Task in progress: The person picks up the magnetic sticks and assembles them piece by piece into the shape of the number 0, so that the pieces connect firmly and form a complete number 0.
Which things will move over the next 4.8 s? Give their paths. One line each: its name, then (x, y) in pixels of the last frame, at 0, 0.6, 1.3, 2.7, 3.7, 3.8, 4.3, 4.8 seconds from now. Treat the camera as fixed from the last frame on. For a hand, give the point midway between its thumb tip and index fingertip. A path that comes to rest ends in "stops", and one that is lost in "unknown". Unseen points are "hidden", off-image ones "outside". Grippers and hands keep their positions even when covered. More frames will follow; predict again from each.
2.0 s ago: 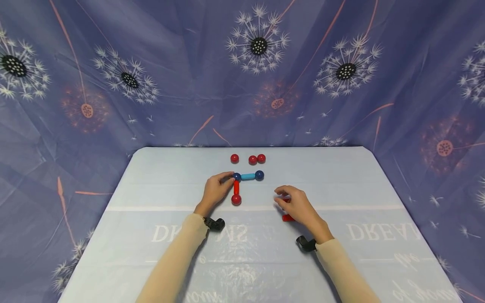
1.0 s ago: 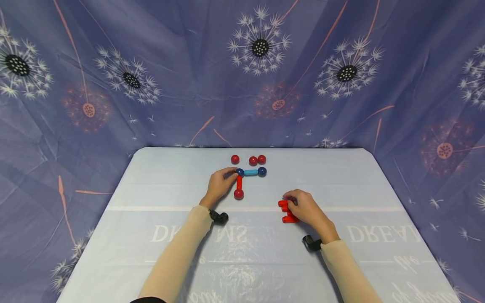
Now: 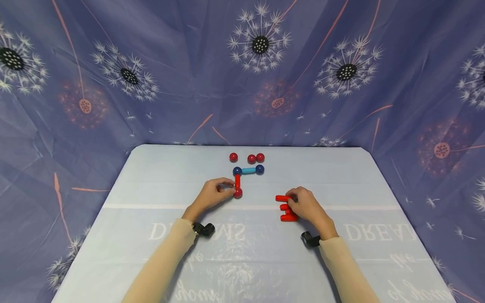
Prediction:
red magnetic stick: (283, 199) (281, 196) (256, 195) (244, 197) (237, 200) stops
right hand: (289, 200) (286, 199) (261, 199) (247, 204) (238, 206) (238, 206) (241, 203) (251, 171)

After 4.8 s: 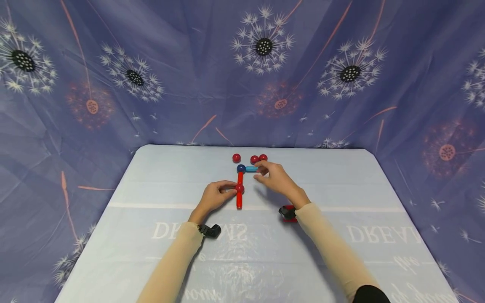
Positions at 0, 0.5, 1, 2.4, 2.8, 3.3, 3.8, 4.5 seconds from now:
red magnetic ball: (263, 158) (263, 158) (263, 158) (262, 166) (253, 180) (245, 200) (240, 211) (239, 212)
right hand: (254, 172) (266, 155) (265, 156) (263, 166) (255, 181) (246, 201) (242, 212) (240, 213)

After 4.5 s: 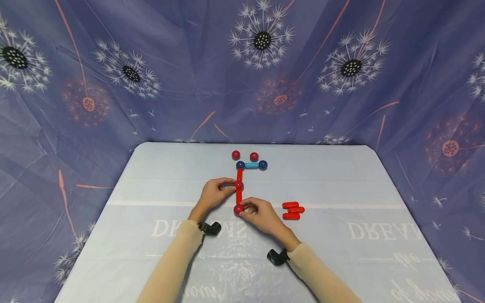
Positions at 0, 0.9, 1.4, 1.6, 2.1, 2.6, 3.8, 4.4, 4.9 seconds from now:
red magnetic stick: (290, 205) (290, 205) (290, 205) (289, 205) (287, 202) (283, 199) (258, 207) (253, 210) (252, 211)
right hand: (239, 211) (269, 200) (292, 201) (294, 204) (290, 205) (285, 202) (259, 210) (253, 213) (252, 213)

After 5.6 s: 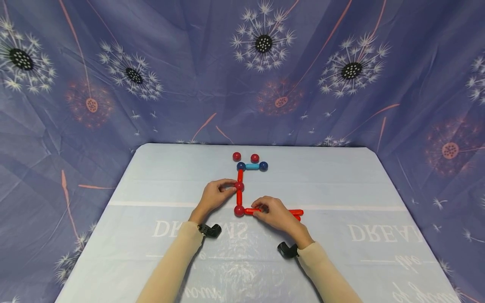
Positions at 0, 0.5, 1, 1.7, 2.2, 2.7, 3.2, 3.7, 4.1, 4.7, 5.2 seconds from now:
red magnetic ball: (255, 158) (255, 158) (255, 158) (255, 158) (255, 158) (255, 158) (259, 156) (263, 169) (264, 186) (266, 203) (269, 207)
left hand: (235, 187) (236, 202) (238, 212) stops
right hand: (253, 213) (253, 213) (254, 210) (260, 158) (257, 155) (256, 157) (259, 156) (264, 169) (264, 187) (267, 206) (269, 209)

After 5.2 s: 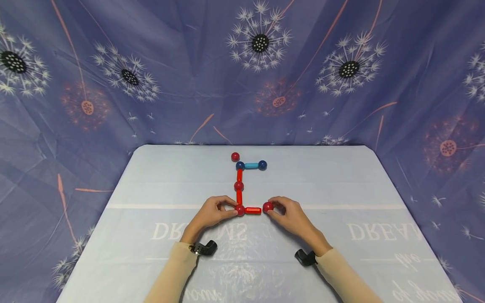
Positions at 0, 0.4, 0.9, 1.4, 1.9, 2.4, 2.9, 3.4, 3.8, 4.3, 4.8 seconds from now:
red magnetic stick: hidden hidden hidden hidden (294, 213) (294, 214) (291, 213) (287, 210) (284, 206) (280, 204) (276, 201)
right hand: (268, 209) (269, 211) (269, 211) (284, 207) (293, 214) (295, 215) (292, 217) (286, 210) (282, 205) (279, 202) (275, 199)

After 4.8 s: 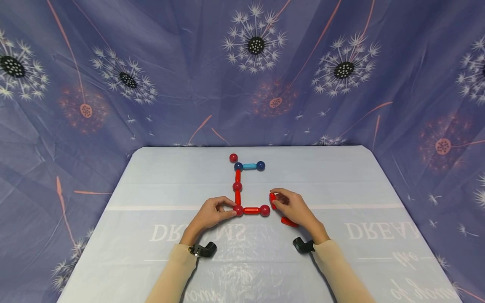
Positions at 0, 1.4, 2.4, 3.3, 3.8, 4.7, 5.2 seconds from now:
red magnetic stick: (274, 201) (264, 198) stops
left hand: (236, 212) (235, 212) (235, 212) (236, 212) (230, 201) (228, 158) (233, 156)
right hand: (273, 199) (263, 195) (266, 198) (267, 213) stops

